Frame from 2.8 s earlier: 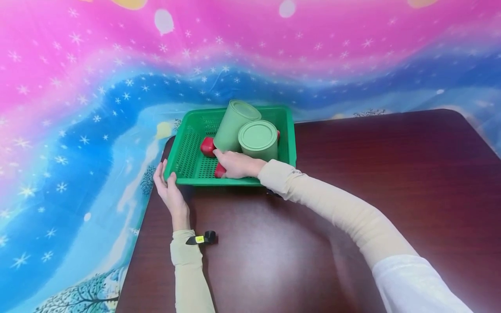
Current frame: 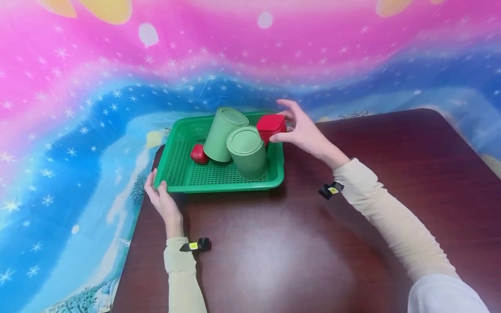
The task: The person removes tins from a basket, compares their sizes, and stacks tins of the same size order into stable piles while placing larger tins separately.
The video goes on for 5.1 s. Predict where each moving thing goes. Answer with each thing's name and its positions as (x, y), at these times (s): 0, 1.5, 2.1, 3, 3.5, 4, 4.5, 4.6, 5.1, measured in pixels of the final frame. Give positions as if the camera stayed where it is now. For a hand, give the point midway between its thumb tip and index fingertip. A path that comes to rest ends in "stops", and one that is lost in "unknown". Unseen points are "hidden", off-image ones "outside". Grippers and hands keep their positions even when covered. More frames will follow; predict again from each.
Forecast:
small red square tin: (271, 128) (340, 141) (345, 150) (343, 150) (338, 152) stops
right hand: (275, 118) (342, 135) (347, 142) (347, 140) (343, 133) (335, 117) (297, 102) (290, 101) (264, 106)

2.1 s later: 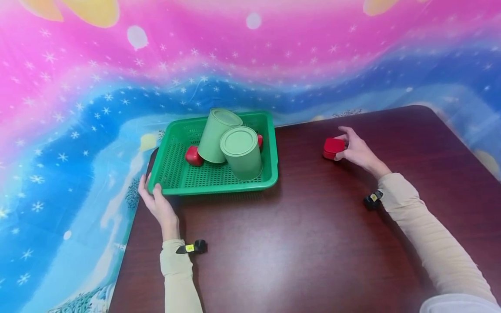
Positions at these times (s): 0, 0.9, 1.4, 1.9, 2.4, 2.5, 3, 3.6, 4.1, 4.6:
right hand: (341, 141) (340, 139) (336, 131) (327, 116) (289, 101) (282, 101) (255, 106) (244, 125) (243, 137) (243, 140)

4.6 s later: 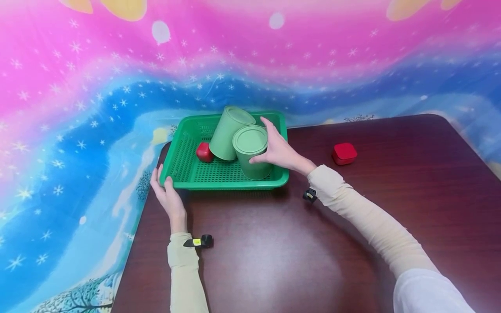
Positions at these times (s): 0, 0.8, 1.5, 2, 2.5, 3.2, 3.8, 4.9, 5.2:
large green cylindrical tin: (252, 151) (260, 138) (298, 121) (318, 116) (342, 114) (385, 116) (393, 125) (394, 134) (394, 134)
right hand: (256, 138) (266, 120) (307, 96) (328, 89) (356, 85) (404, 88) (411, 99) (408, 96) (380, 95)

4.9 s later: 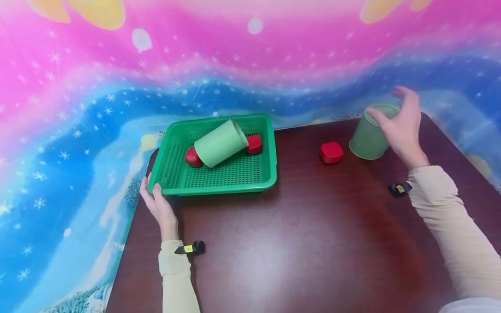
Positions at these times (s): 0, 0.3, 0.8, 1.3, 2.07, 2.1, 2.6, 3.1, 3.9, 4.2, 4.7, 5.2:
large green cylindrical tin: (221, 143) (221, 143) (221, 143) (221, 143) (221, 143) (221, 143) (219, 142) (217, 146) (215, 159) (215, 158) (228, 156) (225, 158)
right hand: (387, 95) (360, 95) (316, 102) (286, 110) (249, 127) (249, 128) (243, 130) (241, 134) (231, 148) (230, 144) (221, 137) (228, 144)

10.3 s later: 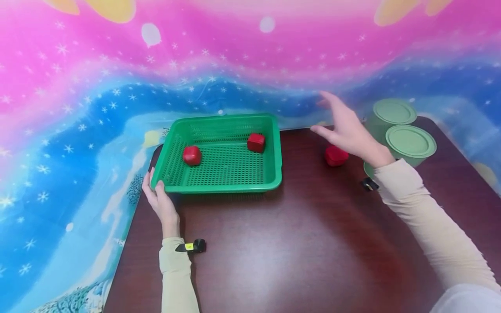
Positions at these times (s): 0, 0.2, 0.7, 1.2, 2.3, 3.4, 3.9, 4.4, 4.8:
small red square tin: (256, 143) (256, 143) (256, 143) (255, 143) (253, 144) (254, 144) (251, 143) (251, 139) (250, 124)
right hand: (318, 109) (289, 114) (261, 131) (258, 135) (251, 142) (251, 137) (249, 137) (249, 133) (255, 112)

